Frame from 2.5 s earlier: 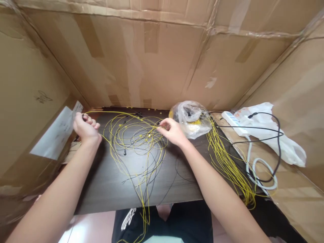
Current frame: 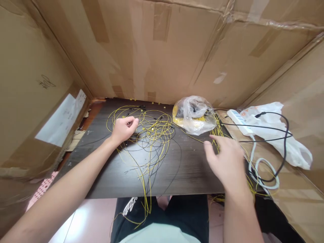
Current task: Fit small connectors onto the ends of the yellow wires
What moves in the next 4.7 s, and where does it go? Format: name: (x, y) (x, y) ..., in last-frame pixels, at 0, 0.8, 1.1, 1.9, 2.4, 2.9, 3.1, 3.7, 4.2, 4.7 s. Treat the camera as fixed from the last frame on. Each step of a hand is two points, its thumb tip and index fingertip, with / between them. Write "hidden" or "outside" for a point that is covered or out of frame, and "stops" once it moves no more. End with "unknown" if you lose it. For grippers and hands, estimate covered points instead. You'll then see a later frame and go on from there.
looped bunch of yellow and black wires: (146, 134) (139, 134) stops
long yellow wire strand: hidden hidden (133, 149) (152, 108) (162, 179) (172, 173) (172, 174) (176, 176) (180, 182) (181, 177)
right hand: (229, 171)/(226, 156) (151, 138)/(149, 135) (141, 140)/(143, 140) (187, 107)/(187, 118) (167, 119)/(158, 136) (151, 129)/(150, 137) (150, 130)/(151, 139) (153, 132)/(151, 136) (145, 146)/(145, 149) (154, 132)/(154, 136)

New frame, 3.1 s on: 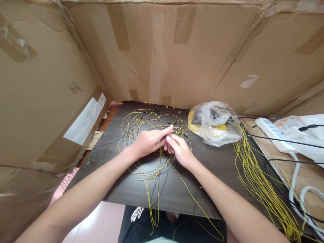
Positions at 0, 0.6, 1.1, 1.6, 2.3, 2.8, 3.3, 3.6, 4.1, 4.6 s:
long yellow wire strand: (187, 189) (191, 192) (195, 198) (197, 193) (183, 190) (182, 193) (187, 196) (192, 194) stops
left hand: (165, 139)/(174, 128) (162, 136)/(167, 132) (151, 124)/(155, 127) (163, 138)/(168, 133) (153, 134)/(153, 134) (153, 136)/(154, 135) (162, 137)/(162, 136) (165, 138)/(165, 137) stops
right hand: (165, 136)/(165, 146) (167, 138)/(165, 142) (157, 152)/(158, 155) (168, 138)/(168, 142) (163, 139)/(158, 137) (158, 142)/(158, 144) (169, 136)/(168, 136) (168, 135)/(169, 136) (168, 134)/(171, 139) (168, 134)/(172, 139)

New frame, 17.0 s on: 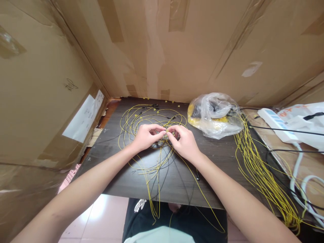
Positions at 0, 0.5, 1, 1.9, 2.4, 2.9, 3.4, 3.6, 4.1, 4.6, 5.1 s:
right hand: (168, 133)/(167, 133) (167, 132)/(166, 134) (168, 130)/(169, 140) (169, 131)/(169, 138) (169, 132)/(169, 138) (168, 132)/(170, 140) (168, 133)/(169, 138) (168, 131)/(171, 141) (167, 133)/(168, 139) (168, 132)/(169, 140) (168, 135)/(166, 136)

